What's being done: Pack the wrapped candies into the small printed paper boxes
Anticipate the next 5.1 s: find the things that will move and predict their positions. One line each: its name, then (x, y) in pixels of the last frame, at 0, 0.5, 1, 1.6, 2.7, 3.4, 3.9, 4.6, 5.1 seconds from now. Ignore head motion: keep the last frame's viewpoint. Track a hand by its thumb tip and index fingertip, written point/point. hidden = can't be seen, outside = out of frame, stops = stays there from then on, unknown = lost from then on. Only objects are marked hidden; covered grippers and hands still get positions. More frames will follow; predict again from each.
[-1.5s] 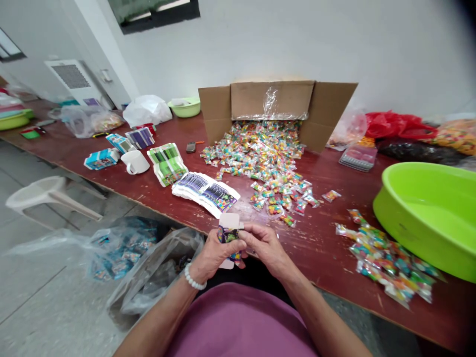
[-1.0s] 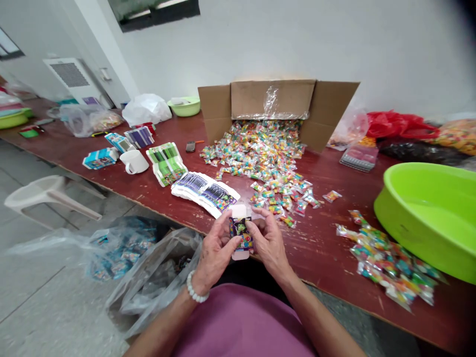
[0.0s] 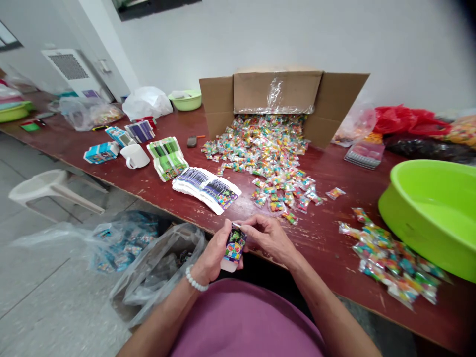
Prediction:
purple printed paper box: (234, 246) (235, 247) (235, 249) (246, 239) (241, 239) (243, 245) (238, 251) (234, 254) (231, 253)
wrapped colorful candy: (291, 218) (291, 218) (291, 218) (289, 211) (258, 238) hidden hidden hidden hidden
left hand: (231, 219)/(246, 226) (234, 223)/(249, 230) (234, 222)/(248, 233) (250, 240)/(245, 229) (244, 244)/(242, 227) (253, 254)/(254, 239) (246, 239)/(249, 237) (232, 223)/(247, 228) (230, 221)/(247, 225)
right hand: (242, 228)/(242, 233) (241, 232)/(241, 236) (241, 232)/(237, 237) (282, 212)/(281, 210) (259, 243)/(256, 242) (256, 238)/(250, 234) (248, 235)/(243, 224) (239, 233)/(238, 239) (234, 237)/(236, 240)

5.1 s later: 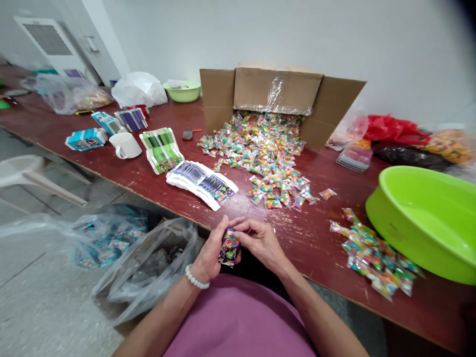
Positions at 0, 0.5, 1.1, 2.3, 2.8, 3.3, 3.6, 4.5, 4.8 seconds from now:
purple printed paper box: (229, 248) (225, 245) (160, 250) hidden hidden hidden hidden hidden hidden
purple printed paper box: (221, 191) (221, 191) (221, 191) (221, 195) (225, 197) (232, 210) (235, 230) (239, 222) (240, 229)
left hand: (229, 217)/(244, 221) (227, 219)/(235, 214) (166, 224)/(167, 219) (216, 193)/(211, 197) (217, 195)/(214, 200) (228, 203)/(228, 199) (236, 235)/(252, 236) (238, 224)/(225, 204) (238, 224)/(236, 213)
right hand: (233, 232)/(235, 235) (220, 263)/(227, 227) (225, 232)/(228, 211) (239, 216)/(239, 207) (238, 193)/(239, 187) (245, 191)/(246, 194) (242, 201)/(242, 204) (245, 210)/(249, 202) (247, 212)/(246, 215)

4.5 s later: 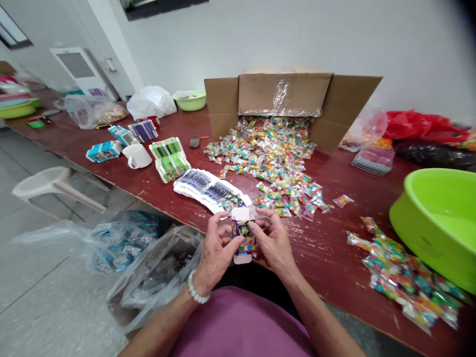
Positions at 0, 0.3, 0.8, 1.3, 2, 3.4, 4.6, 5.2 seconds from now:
purple printed paper box: (243, 236) (245, 243) (241, 251) (239, 252) (239, 251) (243, 252) (236, 256) (245, 250)
left hand: (243, 237)/(230, 215) (243, 238)/(241, 225) (241, 237)/(234, 227) (235, 225)/(251, 244) (239, 229)/(250, 249) (239, 227)/(252, 245) (236, 230)/(245, 258) (247, 241)/(251, 232)
right hand: (250, 223)/(254, 213) (252, 224)/(251, 227) (246, 229)/(247, 233) (246, 234)/(245, 238) (244, 234)/(247, 239) (248, 234)/(245, 236) (245, 236)/(244, 239) (249, 237)/(243, 230)

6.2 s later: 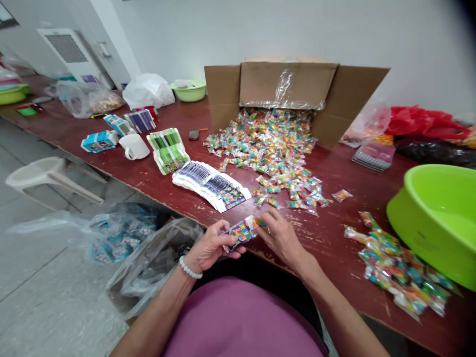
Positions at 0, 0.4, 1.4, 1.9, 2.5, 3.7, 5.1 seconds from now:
purple printed paper box: (238, 235) (238, 252) (237, 242) (235, 246) (232, 246) (179, 239) hidden
wrapped colorful candy: (258, 222) (248, 235) hidden hidden hidden hidden hidden
left hand: (239, 238)/(227, 232) (246, 255)/(248, 240) (240, 229)/(249, 231) (237, 225)/(243, 228) (234, 219)/(247, 221) (186, 237)/(182, 228) (224, 202)/(225, 196)
right hand: (258, 225)/(255, 224) (253, 238)/(241, 236) (242, 228)/(243, 225) (240, 229)/(240, 227) (236, 232)/(240, 233) (226, 217)/(234, 192) (243, 197)/(244, 201)

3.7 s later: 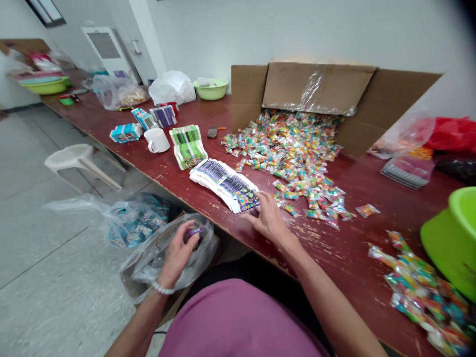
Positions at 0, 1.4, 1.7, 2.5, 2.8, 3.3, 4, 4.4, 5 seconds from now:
purple printed paper box: (245, 197) (248, 198) (253, 204) (262, 227) (260, 230) (256, 215) (261, 215) stops
purple printed paper box: hidden hidden hidden hidden hidden (260, 233) (256, 246) (255, 233) (258, 233)
left hand: (200, 233)/(196, 223) (240, 202)/(241, 197) (247, 201)/(245, 210) (259, 222)/(270, 229) (255, 217)/(270, 229) (255, 204)/(254, 205) (268, 265)/(267, 258) (275, 238)/(271, 238) (259, 229)/(254, 213)
right hand: (241, 218)/(251, 193) (259, 200)/(260, 203) (266, 203)/(266, 206) (263, 222)/(268, 212) (270, 220)/(275, 225) (276, 227)/(282, 233) (268, 251)/(268, 251) (268, 227)/(266, 230) (265, 221)/(263, 213)

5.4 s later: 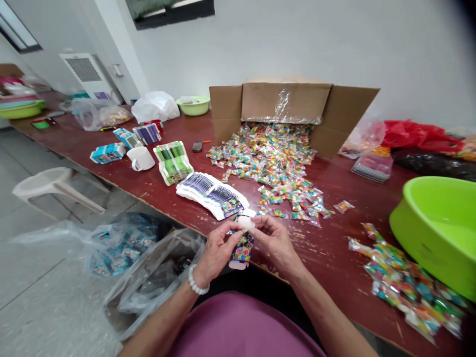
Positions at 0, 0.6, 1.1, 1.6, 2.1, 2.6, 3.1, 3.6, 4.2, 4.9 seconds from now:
purple printed paper box: (242, 247) (241, 254) (240, 255) (239, 264) (209, 287) (235, 254) (231, 255) (232, 261) (233, 258) (219, 256)
wrapped colorful candy: hidden hidden hidden hidden (267, 214) (243, 235) hidden hidden hidden hidden
left hand: (245, 234)/(245, 232) (239, 227)/(252, 240) (238, 229)/(253, 236) (246, 260)/(248, 252) (209, 288)/(215, 278) (239, 254)/(236, 246) (228, 230)/(236, 237) (236, 240)/(243, 243) (230, 228)/(247, 235) (217, 233)/(228, 231)
right hand: (250, 228)/(252, 222) (250, 236)/(247, 239) (245, 236)/(247, 241) (261, 215)/(257, 210) (266, 212)/(266, 208) (247, 228)/(249, 228) (247, 235)/(247, 231) (237, 245)/(240, 244) (238, 239)/(239, 242) (219, 269)/(216, 238)

